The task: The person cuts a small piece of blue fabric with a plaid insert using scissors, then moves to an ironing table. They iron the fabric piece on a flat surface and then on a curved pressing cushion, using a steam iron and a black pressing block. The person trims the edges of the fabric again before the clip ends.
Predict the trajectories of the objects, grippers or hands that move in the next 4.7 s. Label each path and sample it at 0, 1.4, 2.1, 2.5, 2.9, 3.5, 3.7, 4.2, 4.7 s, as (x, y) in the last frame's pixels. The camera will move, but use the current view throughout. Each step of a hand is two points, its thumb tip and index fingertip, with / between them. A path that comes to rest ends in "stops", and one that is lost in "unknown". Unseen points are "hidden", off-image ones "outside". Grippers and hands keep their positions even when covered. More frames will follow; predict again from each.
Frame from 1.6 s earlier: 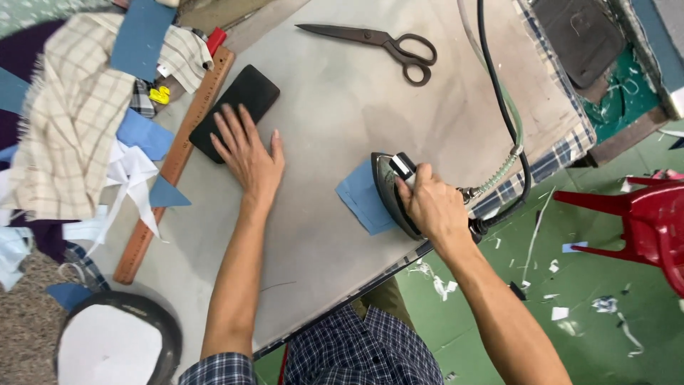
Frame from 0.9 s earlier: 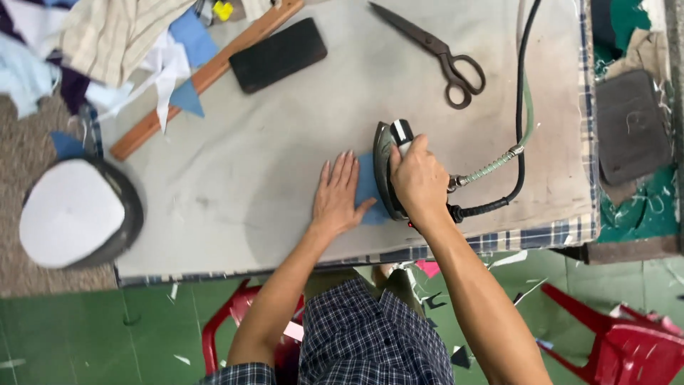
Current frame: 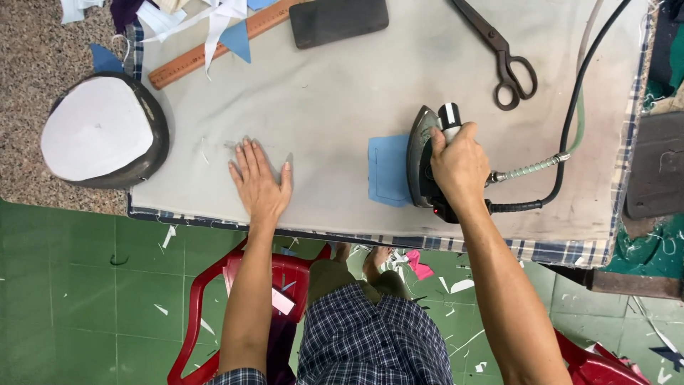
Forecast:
steam iron: (438, 163) (394, 200) (393, 203) (396, 194) (401, 192) (377, 165) (366, 155) (359, 142) (390, 134)
black pressing block: (339, 19) (339, 19) (339, 19) (339, 19) (326, 42) (340, 219) (383, 224) (381, 212) (382, 210)
left hand: (288, 164)/(255, 143) (286, 182)/(256, 173) (286, 183)/(255, 174) (342, 61)/(314, 31) (337, 79)/(317, 52) (360, 247)/(328, 232) (401, 254)/(374, 239) (401, 221)/(377, 209) (401, 221)/(378, 208)
right hand: (436, 131)/(459, 137) (375, 197)/(395, 182) (373, 198)/(396, 183) (369, 197)/(389, 191) (371, 209)/(388, 191) (355, 171)/(373, 154) (346, 163)/(363, 145) (338, 154)/(352, 137) (366, 139)/(381, 123)

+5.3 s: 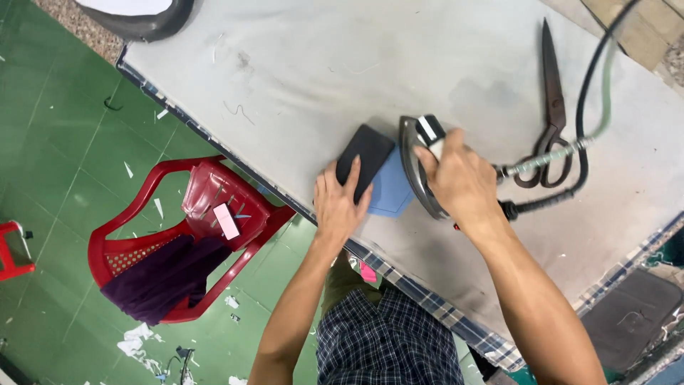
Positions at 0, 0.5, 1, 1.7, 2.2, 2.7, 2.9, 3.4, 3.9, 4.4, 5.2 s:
steam iron: (440, 168) (466, 228) (422, 223) (422, 228) (426, 249) (496, 234) (481, 245) (485, 259) stops
black pressing block: (359, 165) (363, 143) (375, 143) (390, 147) (381, 157) (419, 128) (413, 81) stops
blue fabric pocket with plaid insert: (390, 187) (390, 187) (390, 187) (390, 187) (390, 187) (390, 187) (390, 187) (390, 187) (392, 179) (412, 257) (373, 186)
white-topped pressing cushion: (134, 13) (134, 13) (134, 13) (134, 13) (134, 13) (134, 13) (134, 13) (134, 13) outside (292, 144) (370, 189)
left hand: (369, 184)/(358, 159) (369, 162)/(359, 134) (365, 166)/(381, 140) (381, 168)/(399, 143) (369, 178)/(394, 157) (404, 154)/(435, 139) (393, 101)/(413, 84) (190, 57)/(183, 56) outside (254, 136)/(243, 110) (317, 175)/(322, 150)
right hand: (417, 152)/(447, 154) (454, 220)/(480, 222) (427, 204)/(444, 215) (428, 207)/(434, 229) (425, 226)/(439, 247) (493, 213)/(514, 228) (475, 230)/(509, 236) (326, 179)/(325, 170) (376, 209)/(377, 203) (430, 251)/(419, 265) (363, 260)/(375, 245)

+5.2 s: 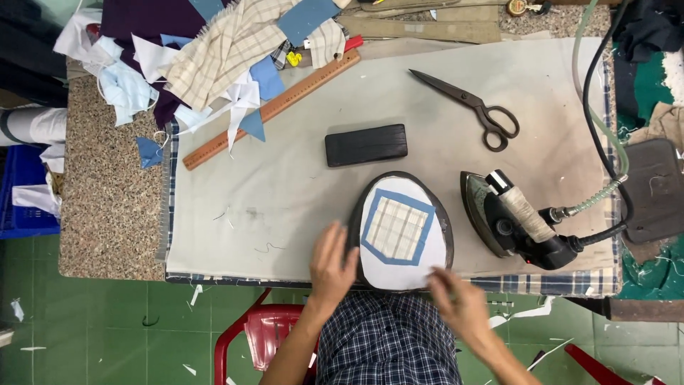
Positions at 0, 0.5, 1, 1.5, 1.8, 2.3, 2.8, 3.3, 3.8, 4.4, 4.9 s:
steam iron: (513, 220) (506, 215) (513, 229) (417, 250) (422, 238) (430, 235) (423, 266) (432, 249) (438, 239) (424, 232) (427, 237)
left hand: (356, 247)/(346, 229) (430, 256)/(420, 214) (443, 258)/(434, 214) (396, 252)/(395, 205) (396, 256)/(393, 204) (394, 252)/(391, 204) (393, 251)/(391, 206) (391, 250)/(389, 204) (388, 246)/(384, 201) (390, 248)/(380, 198) (394, 228)/(391, 185)
right hand: (433, 285)/(431, 268) (500, 208)/(519, 191) (503, 214)/(523, 200) (416, 235)/(440, 240) (424, 223)/(442, 239) (437, 210)/(454, 225) (429, 245)/(446, 258) (434, 232)/(454, 245) (444, 213)/(465, 224) (426, 211)/(447, 221) (425, 216)/(450, 223)

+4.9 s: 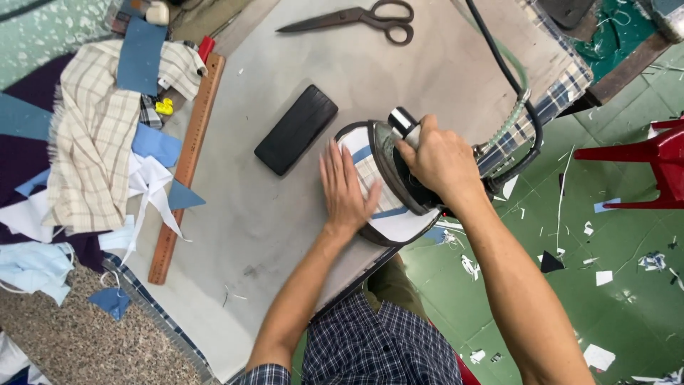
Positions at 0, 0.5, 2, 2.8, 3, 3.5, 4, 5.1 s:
steam iron: (414, 164) (410, 163) (419, 171) (392, 126) (392, 116) (420, 97) (465, 61) (476, 60)
black pressing block: (296, 129) (296, 129) (307, 211) (421, 200) (422, 198) (422, 192) (383, 114) (284, 242)
large metal scissors: (356, 15) (353, 20) outside stops
left hand: (380, 180)/(347, 146) (335, 38)/(330, 18) (326, 227)/(303, 200) (443, 210)/(416, 192) (440, 210)/(417, 191) (442, 199)/(416, 184) (409, 119)/(372, 108) (354, 216)/(342, 219)
right hand: (398, 147)/(424, 135) (397, 154)/(423, 154) (401, 157)/(425, 155) (363, 132)/(385, 116) (370, 119)/(380, 95) (393, 98)/(404, 77) (449, 64)/(458, 33) (440, 125)/(434, 101)

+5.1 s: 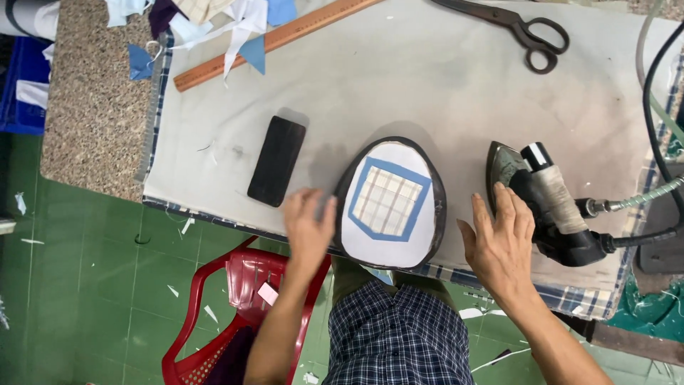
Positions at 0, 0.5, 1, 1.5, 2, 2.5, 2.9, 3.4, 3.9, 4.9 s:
steam iron: (543, 205) (543, 205) (543, 205) (543, 205) (543, 205) (536, 200) (533, 200) (415, 212) (401, 183) (408, 211)
blue fabric pocket with plaid insert: (388, 200) (388, 201) (392, 209) (361, 251) (385, 209) (385, 209) (375, 211) stops
left hand: (335, 200)/(326, 192) (362, 214)/(345, 206) (378, 232)/(374, 224) (371, 232)/(380, 233) (390, 226)/(376, 187) (405, 244)/(389, 198) (389, 235)/(363, 193) (385, 232)/(364, 190) (387, 233)/(361, 189) (381, 231)/(356, 190)
right hand: (460, 215)/(476, 195) (427, 225)/(437, 204) (406, 235)/(414, 206) (376, 272)/(369, 267) (520, 236)/(554, 221) (526, 250)/(573, 224) (530, 183)/(552, 163) (401, 208)/(426, 185) (385, 171)/(418, 169) (396, 184)/(425, 190)

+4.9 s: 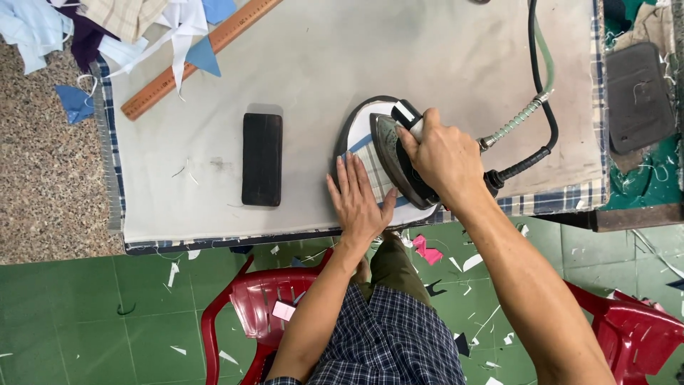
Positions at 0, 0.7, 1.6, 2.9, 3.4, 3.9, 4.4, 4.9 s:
steam iron: (417, 157) (426, 163) (433, 158) (531, 107) (535, 112) (405, 178) (402, 179) (449, 169)
black pressing block: (262, 159) (262, 159) (262, 159) (395, 137) (276, 183) (280, 185) (285, 188) (333, 189)
left hand: (395, 189)/(358, 157) (391, 186)/(363, 159) (310, 156)/(264, 138) (406, 162)/(401, 128) (296, 191)/(273, 173) (302, 191)/(271, 180) (307, 192)/(273, 184) (361, 199)/(331, 170)
right hand: (400, 133)/(428, 131) (411, 137)/(436, 128) (412, 138)/(439, 138) (538, 116)/(546, 75) (525, 101)/(525, 92) (389, 202)/(376, 174) (387, 200)/(390, 172) (441, 189)/(437, 163)

